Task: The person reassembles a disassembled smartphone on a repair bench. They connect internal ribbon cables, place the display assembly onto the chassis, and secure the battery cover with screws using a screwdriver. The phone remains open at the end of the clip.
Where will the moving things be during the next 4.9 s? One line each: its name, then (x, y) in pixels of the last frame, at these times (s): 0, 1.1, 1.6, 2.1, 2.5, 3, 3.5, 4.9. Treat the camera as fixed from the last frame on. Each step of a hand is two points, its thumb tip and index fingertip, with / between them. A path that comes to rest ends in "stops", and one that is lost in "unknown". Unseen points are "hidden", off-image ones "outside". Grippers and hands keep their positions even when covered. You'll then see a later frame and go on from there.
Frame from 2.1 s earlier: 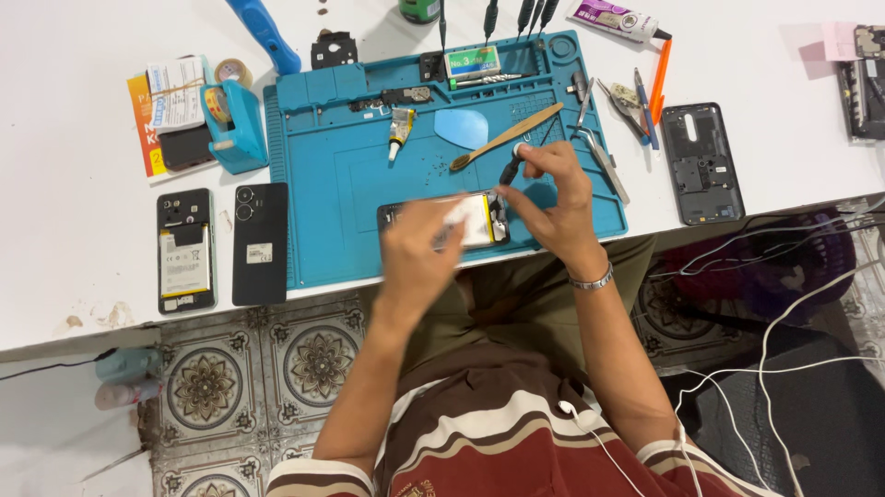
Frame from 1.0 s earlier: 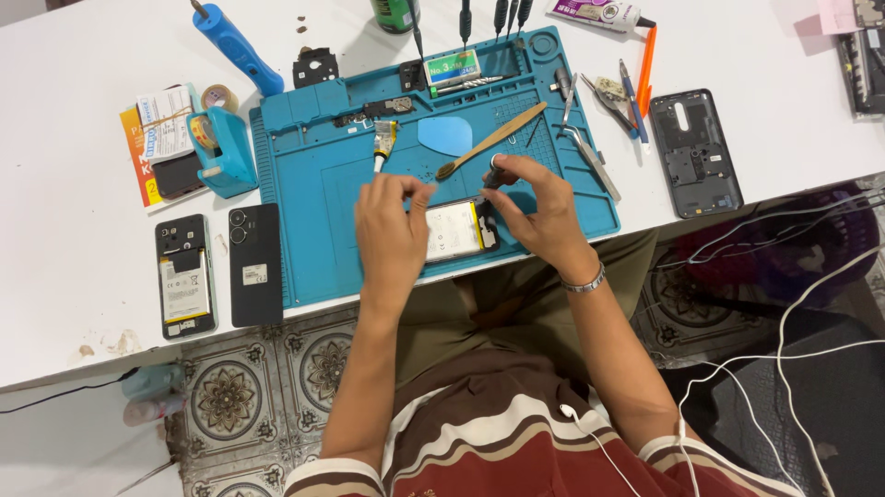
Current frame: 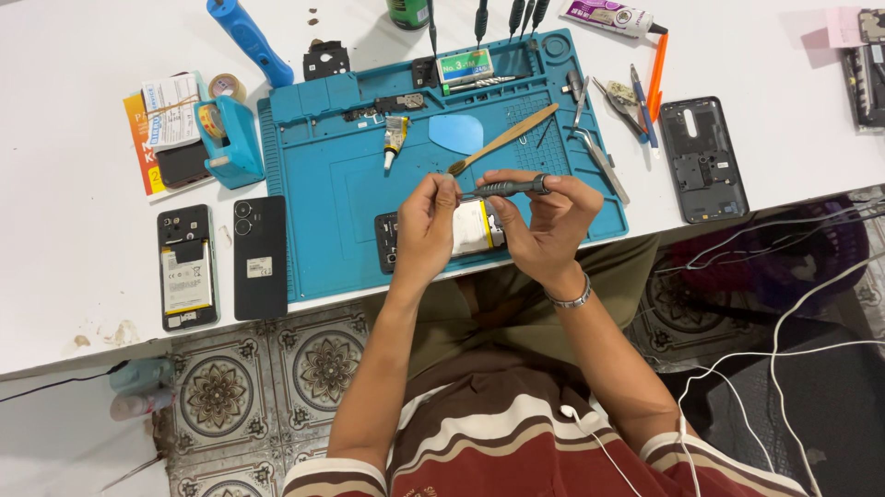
black precision screwdriver: (506, 188) (516, 182) (539, 229) (535, 232) (515, 234) (507, 235) (508, 236) (509, 194)
left hand: (450, 181)/(460, 198) (451, 179)/(464, 187) (449, 192)/(462, 205) (453, 194)/(464, 206) (453, 194)/(465, 204) (413, 187)/(410, 181) (436, 179)/(424, 185) (450, 185)/(463, 209)
right hand: (493, 197)/(543, 179) (505, 192)/(554, 171) (528, 239)/(566, 216) (522, 241)/(556, 219) (518, 255)/(525, 220) (503, 254)/(509, 221) (507, 258)/(512, 225) (500, 207)/(546, 188)

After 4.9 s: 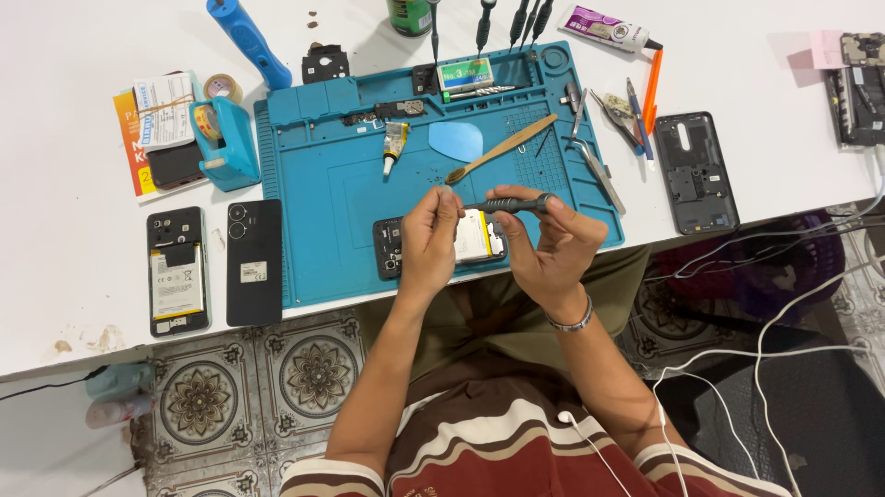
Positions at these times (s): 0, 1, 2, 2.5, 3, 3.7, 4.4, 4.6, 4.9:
black precision screwdriver: (510, 204) (520, 189) (499, 189) (498, 191) (496, 189) (496, 188) (480, 158) (441, 151) (433, 153)
left hand: (449, 193)/(461, 217) (482, 256)/(471, 237) (480, 247)/(471, 231) stops
right hand: (500, 216)/(548, 199) (507, 199)/(538, 180) (500, 201)/(510, 173) (495, 203)/(503, 176) (487, 204)/(501, 170) (489, 210)/(508, 176) (477, 169)/(502, 143) (441, 164)/(444, 133) (435, 166)/(429, 140)

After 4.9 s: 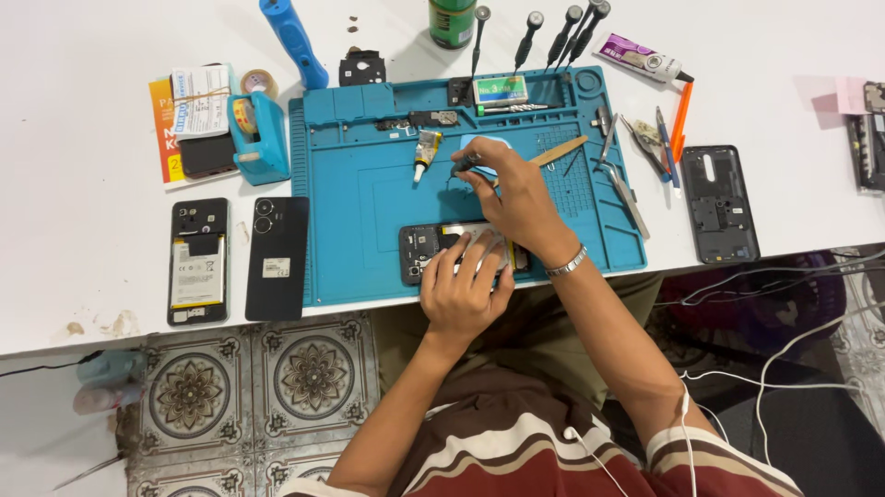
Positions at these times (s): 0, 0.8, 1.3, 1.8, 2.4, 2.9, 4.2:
black precision screwdriver: (465, 164) (518, 225) (518, 230) (526, 229) (546, 247) (548, 248) (530, 266)
left hand: (506, 259)/(496, 243) (485, 260)/(477, 252) (487, 261)/(478, 257) (499, 269)/(477, 256) (499, 275)/(499, 261) stops
right hand: (464, 177)/(463, 151) (512, 230)/(544, 197) (512, 237)/(544, 206) (520, 235)/(553, 204) (536, 259)/(567, 231) (535, 259)/(564, 230) (533, 284)/(544, 249)

